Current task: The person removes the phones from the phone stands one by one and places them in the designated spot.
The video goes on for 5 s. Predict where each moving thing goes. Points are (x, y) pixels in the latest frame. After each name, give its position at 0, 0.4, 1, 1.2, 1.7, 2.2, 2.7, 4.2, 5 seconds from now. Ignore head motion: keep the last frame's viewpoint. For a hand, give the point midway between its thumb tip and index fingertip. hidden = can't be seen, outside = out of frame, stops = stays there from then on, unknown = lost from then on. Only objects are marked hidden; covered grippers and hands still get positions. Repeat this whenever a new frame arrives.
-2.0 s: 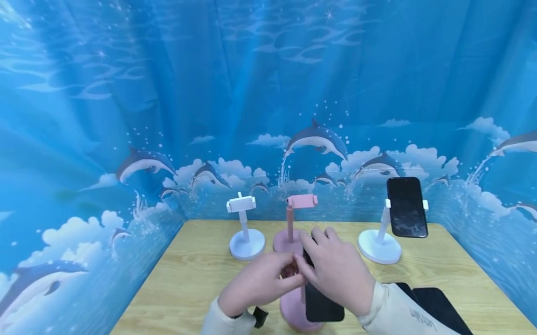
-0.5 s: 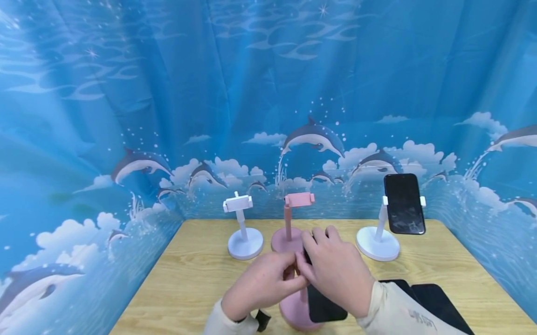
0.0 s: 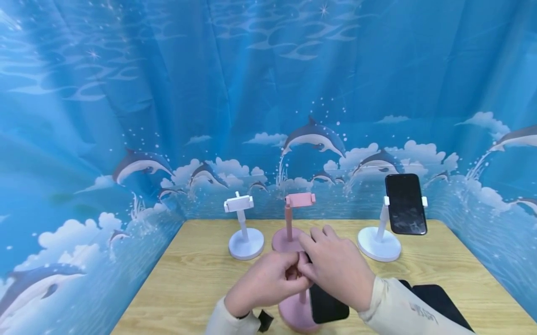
black phone with green edges: (327, 292) (326, 290) (327, 291) (329, 293) (326, 293) (323, 293) (323, 297) (408, 313) (501, 322)
right hand: (300, 252) (304, 252) (309, 258) (310, 260) (306, 259) (303, 250) (301, 257) (407, 271) (469, 287)

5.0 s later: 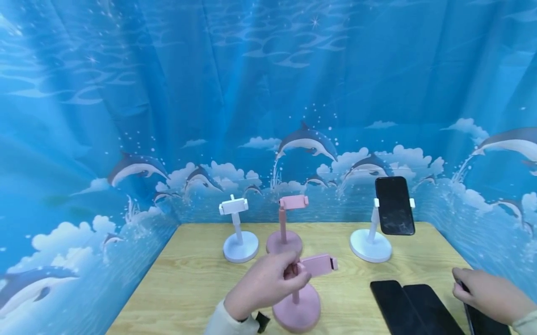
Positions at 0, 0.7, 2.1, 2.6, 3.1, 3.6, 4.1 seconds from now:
black phone with green edges: (482, 315) (465, 308) hidden hidden (441, 299) stops
black smartphone: (397, 308) (397, 308) (397, 308) (385, 307) (372, 306) stops
black smartphone: (432, 310) (432, 310) (432, 310) (416, 310) (407, 310) hidden hidden
right hand: (455, 285) (439, 292) unknown

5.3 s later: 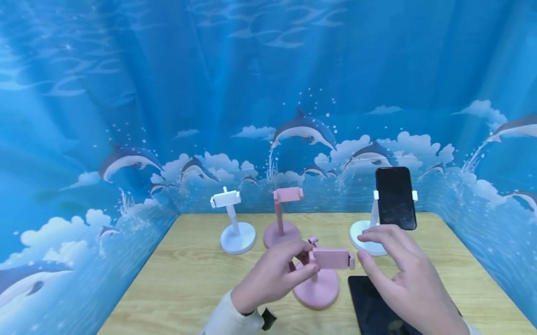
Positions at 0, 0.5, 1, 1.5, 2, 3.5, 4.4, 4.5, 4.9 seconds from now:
pink phone stand: (316, 274) (332, 239) (329, 226) (307, 229) stops
black phone with smudged screen: (396, 198) (396, 198) (396, 198) (396, 198) (396, 198) (395, 199) (385, 206) stops
white phone stand: (373, 222) (373, 222) (373, 222) (373, 222) (373, 222) (373, 222) (377, 239) stops
left hand: (319, 264) (324, 223) (321, 204) (298, 220) (261, 233) (271, 246) (273, 249) stops
right hand: (355, 246) (365, 242) (359, 248) (349, 252) (342, 249) (408, 207) (400, 208) (403, 206) (393, 208)

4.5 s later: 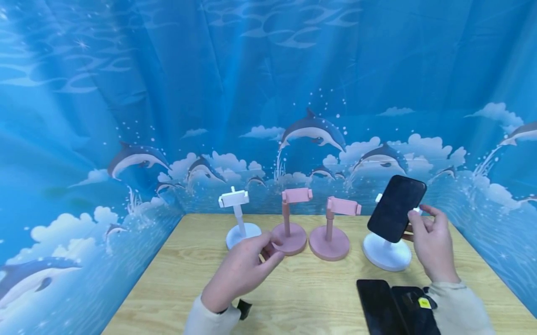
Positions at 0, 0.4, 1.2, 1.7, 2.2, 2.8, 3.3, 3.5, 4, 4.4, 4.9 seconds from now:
black phone with smudged screen: (397, 208) (397, 208) (404, 207) (400, 221) (359, 250) (311, 283) (311, 285) (310, 285) (313, 281) (307, 275) (318, 274)
white phone stand: (388, 243) (388, 243) (398, 242) (373, 252) (335, 275) (290, 303) (287, 303) (287, 303) (290, 303) (283, 298) (294, 297)
left hand: (283, 251) (284, 251) (284, 251) (285, 250) (291, 257) (295, 269) (297, 271) (293, 277) (296, 282) (290, 269) (295, 274)
right hand: (415, 209) (405, 211) (416, 207) (419, 228) unknown

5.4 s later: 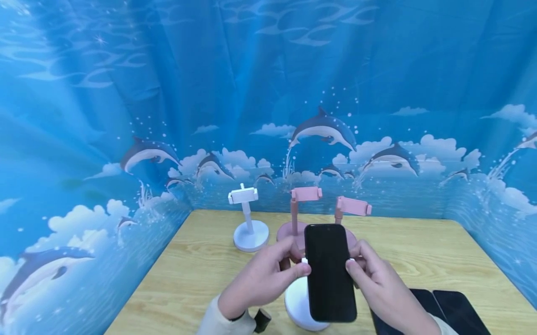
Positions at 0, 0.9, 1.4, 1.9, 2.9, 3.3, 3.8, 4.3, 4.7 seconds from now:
right hand: (345, 259) (346, 262) (346, 261) (347, 266) (342, 256) (327, 234) (302, 230) (306, 243) (307, 244)

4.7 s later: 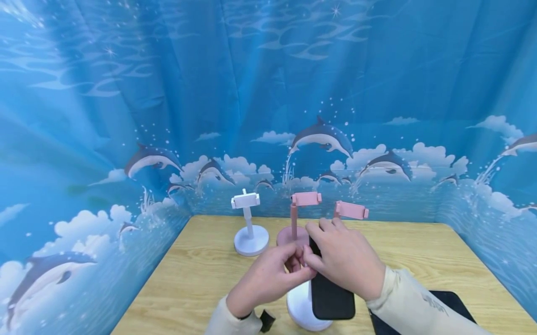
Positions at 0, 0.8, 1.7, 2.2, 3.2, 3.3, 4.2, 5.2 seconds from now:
black phone with smudged screen: (332, 275) (333, 275) (335, 276) (335, 276) (334, 275) (335, 274) (337, 256) (345, 248)
right hand: (310, 245) (308, 243) (310, 245) (310, 246) (314, 245) (313, 243) (324, 220) (337, 206)

